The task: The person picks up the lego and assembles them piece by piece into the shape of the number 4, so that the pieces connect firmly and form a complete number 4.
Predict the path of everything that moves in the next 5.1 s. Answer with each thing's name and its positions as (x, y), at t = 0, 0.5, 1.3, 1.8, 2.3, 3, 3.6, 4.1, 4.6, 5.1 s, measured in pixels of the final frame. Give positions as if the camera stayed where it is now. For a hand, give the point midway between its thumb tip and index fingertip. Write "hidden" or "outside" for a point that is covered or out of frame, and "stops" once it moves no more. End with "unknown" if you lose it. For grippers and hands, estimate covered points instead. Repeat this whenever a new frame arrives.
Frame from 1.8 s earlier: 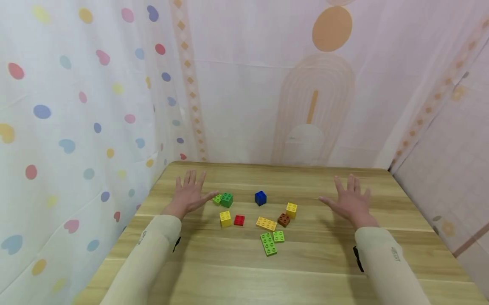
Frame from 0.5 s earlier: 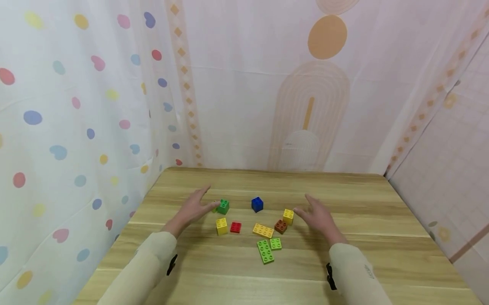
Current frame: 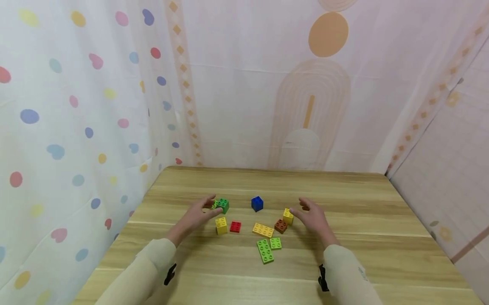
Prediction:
yellow square brick: (221, 225) (221, 225) (221, 225) (221, 225) (223, 222) (245, 210) (271, 203) (285, 204) (287, 207) (287, 208)
left hand: (208, 201) (211, 214) (210, 222) (210, 223) (211, 220) (234, 209) (259, 202) (273, 202) (274, 204) (275, 205)
right hand: (283, 202) (280, 209) (277, 215) (277, 215) (277, 215) stops

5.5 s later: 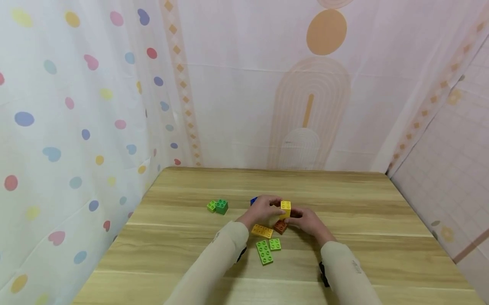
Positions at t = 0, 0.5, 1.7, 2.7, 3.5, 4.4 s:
long yellow plate: (262, 231) (262, 231) (262, 231) (262, 231) (263, 231) (259, 213)
left hand: (274, 206) (274, 206) (248, 197) (247, 225) (251, 232) (248, 214)
right hand: (273, 214) (275, 204) (273, 207) stops

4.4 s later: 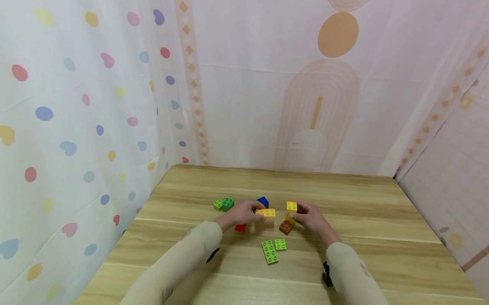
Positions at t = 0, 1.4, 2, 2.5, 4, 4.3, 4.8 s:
long yellow plate: (266, 213) (281, 196) (287, 202) stops
left hand: (255, 214) (270, 198) (276, 202) (276, 203) (263, 200) (258, 203) (261, 225)

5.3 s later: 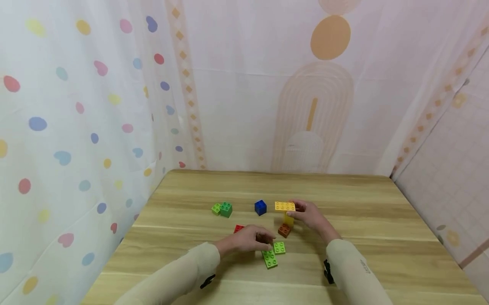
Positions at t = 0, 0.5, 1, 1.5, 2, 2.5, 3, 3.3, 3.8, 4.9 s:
long lime green plate: (269, 257) (270, 257) (269, 257) (267, 254) (263, 244) (262, 233) (260, 224) (260, 219) (260, 210) (271, 201)
left hand: (262, 242) (256, 251) (257, 257) (256, 252) (251, 244) (250, 234) (249, 223) (249, 220) (250, 210) (260, 200)

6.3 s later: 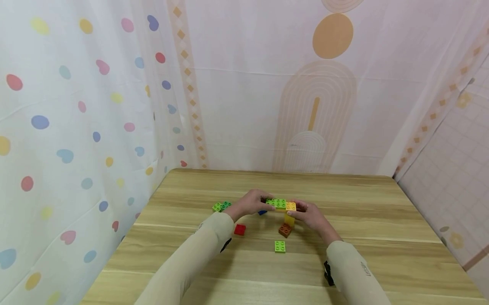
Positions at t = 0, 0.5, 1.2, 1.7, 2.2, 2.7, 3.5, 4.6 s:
left hand: (265, 203) (265, 203) (264, 203) (265, 203) (265, 203) (259, 198) (238, 204) (229, 225)

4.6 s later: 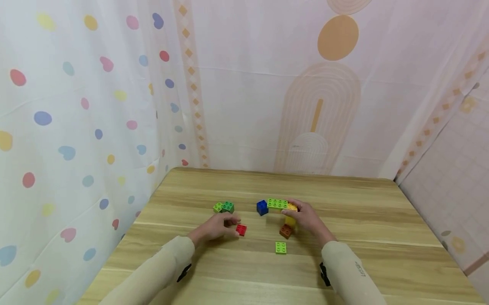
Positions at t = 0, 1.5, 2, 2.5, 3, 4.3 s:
small red plate: (241, 230) (249, 216) (256, 211) (261, 208) (266, 208) (268, 212)
left hand: (229, 226) (238, 216) (244, 211) (250, 207) (255, 206) (261, 202)

